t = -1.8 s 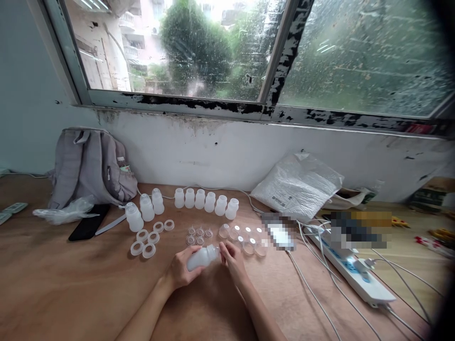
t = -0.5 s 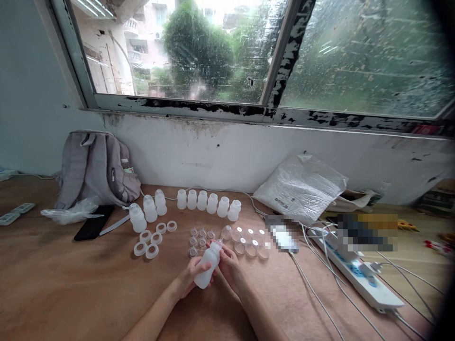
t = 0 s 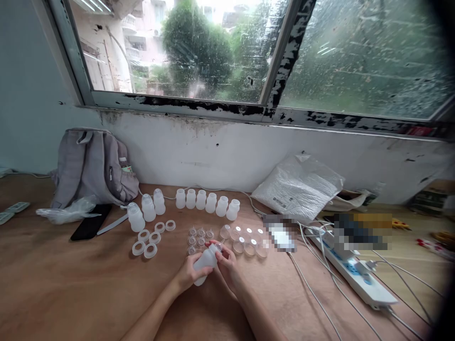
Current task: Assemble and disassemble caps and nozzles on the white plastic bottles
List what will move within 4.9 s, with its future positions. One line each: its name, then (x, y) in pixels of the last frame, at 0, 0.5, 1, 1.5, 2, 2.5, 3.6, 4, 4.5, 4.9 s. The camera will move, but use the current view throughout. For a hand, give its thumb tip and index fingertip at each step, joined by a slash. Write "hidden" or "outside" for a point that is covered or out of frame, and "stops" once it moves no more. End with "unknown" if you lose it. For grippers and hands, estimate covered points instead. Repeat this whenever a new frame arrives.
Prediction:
white plastic bottle: (203, 266) (204, 264) (199, 257) (202, 260) (203, 261) (203, 260) (200, 258) (204, 263) (200, 270) (203, 276)
white collar with clear nozzle: (214, 251) (213, 252) (208, 245) (212, 251) (214, 253) (214, 252) (209, 250) (210, 245) (201, 259) (202, 262)
clear dome cap: (225, 232) (225, 232) (227, 232) (231, 238) (232, 241) (221, 247) (214, 246) (213, 239) (201, 254) (202, 256)
left hand: (212, 269)/(212, 264) (209, 269)/(206, 249) (204, 263)/(198, 246) (205, 267)/(203, 249) (207, 270)/(205, 252) (207, 271)/(206, 253) (205, 264)/(203, 252) (201, 267)/(201, 247) (202, 280)/(195, 255) (205, 262)/(204, 247)
right hand: (219, 252)/(213, 241) (215, 254)/(212, 241) (226, 231)/(226, 225) (238, 237)/(236, 230) (239, 241)/(236, 233) (226, 247)/(224, 239) (219, 251)/(218, 236) (213, 258)/(209, 246) (214, 260)/(208, 253) (220, 253)/(215, 249)

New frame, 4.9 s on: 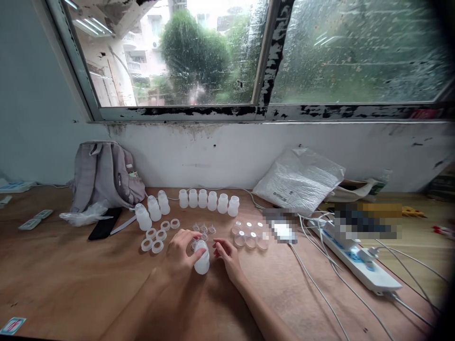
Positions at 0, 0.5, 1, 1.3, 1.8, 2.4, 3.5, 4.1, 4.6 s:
white plastic bottle: (202, 262) (188, 214) (175, 200) stops
white collar with clear nozzle: (200, 250) (186, 206) (173, 193) stops
clear dome cap: (200, 245) (185, 200) (173, 190) stops
white collar ring: (175, 224) (175, 224) (175, 224) (175, 224) (175, 224) (182, 231) (196, 242) (203, 246) (203, 247)
clear silicone nozzle: (212, 230) (212, 230) (212, 230) (212, 230) (212, 230) (212, 230) (200, 240) (202, 246) (202, 248)
left hand: (202, 250)/(202, 237) (186, 200)/(185, 196) (176, 189)/(174, 189) (175, 189)/(173, 188) (181, 216)/(179, 213) (185, 231)/(184, 226) (197, 246)/(196, 235) (202, 252)/(201, 240) (202, 254)/(204, 239)
right hand: (218, 244)/(215, 241) (218, 243)/(214, 242) (218, 241)/(215, 244) (218, 241)/(214, 245) (216, 243)/(213, 245) (216, 235)/(215, 227) (202, 240)/(203, 233) (201, 243)/(203, 241) (201, 244)/(203, 243)

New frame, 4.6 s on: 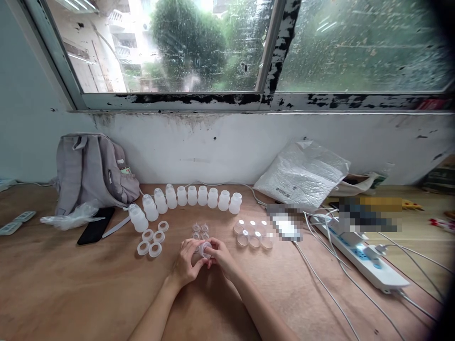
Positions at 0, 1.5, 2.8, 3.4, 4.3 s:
white plastic bottle: (182, 196) (182, 196) (182, 196) (182, 198) (184, 231)
white collar ring: (205, 250) (202, 244) (216, 236) (211, 242) (208, 237)
clear silicone nozzle: (204, 250) (202, 243) (220, 237) (215, 242) (212, 237)
left hand: (205, 258)/(206, 242) (201, 251)/(200, 236) (200, 247)/(197, 230) (186, 201)/(185, 196) (189, 235)/(181, 220)
right hand: (203, 248)/(205, 245) (208, 239)/(203, 238) (222, 229)/(221, 234) (217, 233)/(218, 238) (216, 233)/(216, 237)

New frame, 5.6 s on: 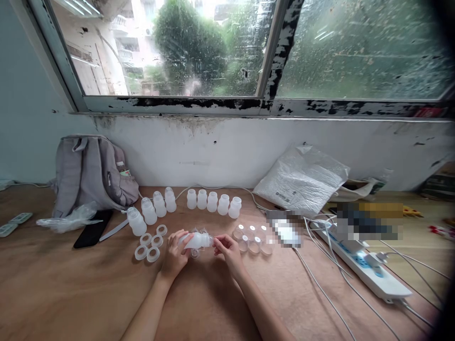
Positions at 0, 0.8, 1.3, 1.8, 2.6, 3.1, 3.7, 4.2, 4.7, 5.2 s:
white plastic bottle: (193, 242) (195, 245) (205, 256) (212, 265) (203, 256) (208, 259) (207, 258) (208, 267) (208, 268) (185, 215)
white collar ring: (205, 241) (208, 244) (214, 243) (218, 248) (210, 241) (218, 249) (218, 247) (219, 257) (219, 258) (194, 209)
clear silicone nozzle: (211, 242) (214, 245) (219, 237) (221, 242) (214, 233) (223, 244) (224, 243) (224, 252) (224, 254) (199, 206)
clear dome cap: (242, 244) (242, 244) (242, 244) (242, 244) (243, 245) (249, 234) (227, 242) (225, 251) (225, 253) (200, 205)
left hand: (186, 244)/(194, 234) (191, 248)/(197, 237) (206, 262)/(204, 244) (221, 276)/(219, 260) (210, 265)/(207, 251) (216, 270)/(210, 247) (211, 265)/(207, 246) (212, 273)/(209, 251) (211, 275)/(209, 252) (183, 244)/(175, 231)
right hand: (215, 239)/(216, 242) (218, 238)/(222, 248) (215, 241)/(214, 238) (214, 243)/(213, 241) (243, 243)/(240, 236) (243, 232)/(243, 228) (225, 236)/(225, 237) (228, 245)/(225, 245) (229, 248)/(224, 244) (198, 209)/(195, 200)

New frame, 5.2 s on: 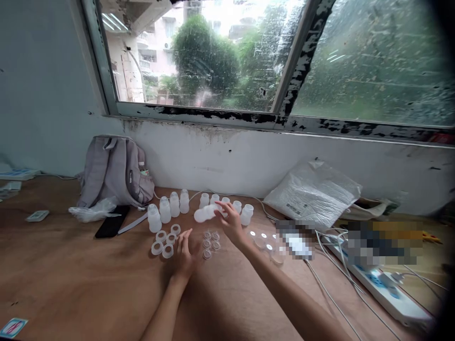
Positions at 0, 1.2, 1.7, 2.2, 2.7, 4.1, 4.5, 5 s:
white plastic bottle: (203, 215) (195, 203) stops
white collar ring: (213, 210) (195, 195) stops
clear silicone nozzle: (217, 208) (195, 191) stops
clear dome cap: (218, 207) (195, 191) stops
white collar ring: (168, 252) (167, 251) (181, 252) (195, 253) (207, 252) (214, 255) stops
left hand: (199, 243)/(192, 230) (187, 247)/(190, 241) (198, 251)/(203, 246) (198, 255)/(197, 243) (211, 259)/(209, 246) (216, 262)/(209, 256) (212, 257)/(212, 254) (213, 257)/(215, 255)
right hand: (216, 211)/(213, 203) (199, 200)/(196, 188) (224, 241)/(223, 236) (210, 257)/(211, 254) (214, 260)/(212, 251) (215, 253)/(214, 250) (216, 253)/(216, 250) (214, 255)/(218, 254)

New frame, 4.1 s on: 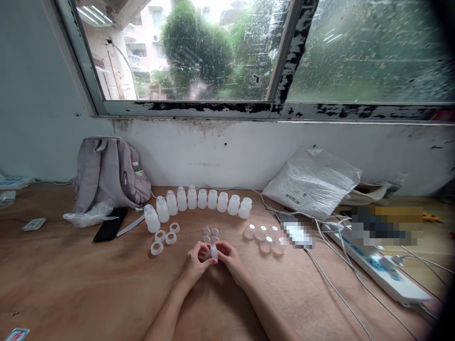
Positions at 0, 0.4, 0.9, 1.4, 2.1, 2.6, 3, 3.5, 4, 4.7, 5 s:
white plastic bottle: (203, 199) (203, 199) (203, 199) (203, 199) (203, 199) (203, 199) (203, 199) (203, 199) (203, 199) (204, 203) (193, 230)
white collar ring: (214, 251) (215, 251) (216, 252) (216, 253) (218, 254) (208, 247) (208, 251) (204, 253) (220, 236) (224, 229) (222, 229)
clear silicone nozzle: (212, 251) (213, 251) (215, 252) (215, 253) (217, 255) (208, 247) (209, 251) (208, 254) (225, 240) (229, 232) (227, 231)
left hand: (216, 259)/(209, 252) (212, 253)/(212, 250) (212, 253)/(215, 251) (212, 253)/(214, 252) (216, 259)/(215, 259) (206, 247)/(206, 246) (203, 245)/(208, 245) (201, 244)/(208, 254) (202, 232)/(205, 230) (206, 204)/(205, 203) (193, 229)/(192, 225)
right hand: (214, 250)/(213, 247) (216, 250)/(215, 246) (214, 251)/(217, 250) (215, 252)/(218, 251) (218, 254)/(220, 254) (216, 246)/(213, 245) (215, 248)/(217, 258) (210, 254)/(215, 266) (228, 241)/(227, 249) (233, 233)/(230, 239) (231, 233)/(229, 238)

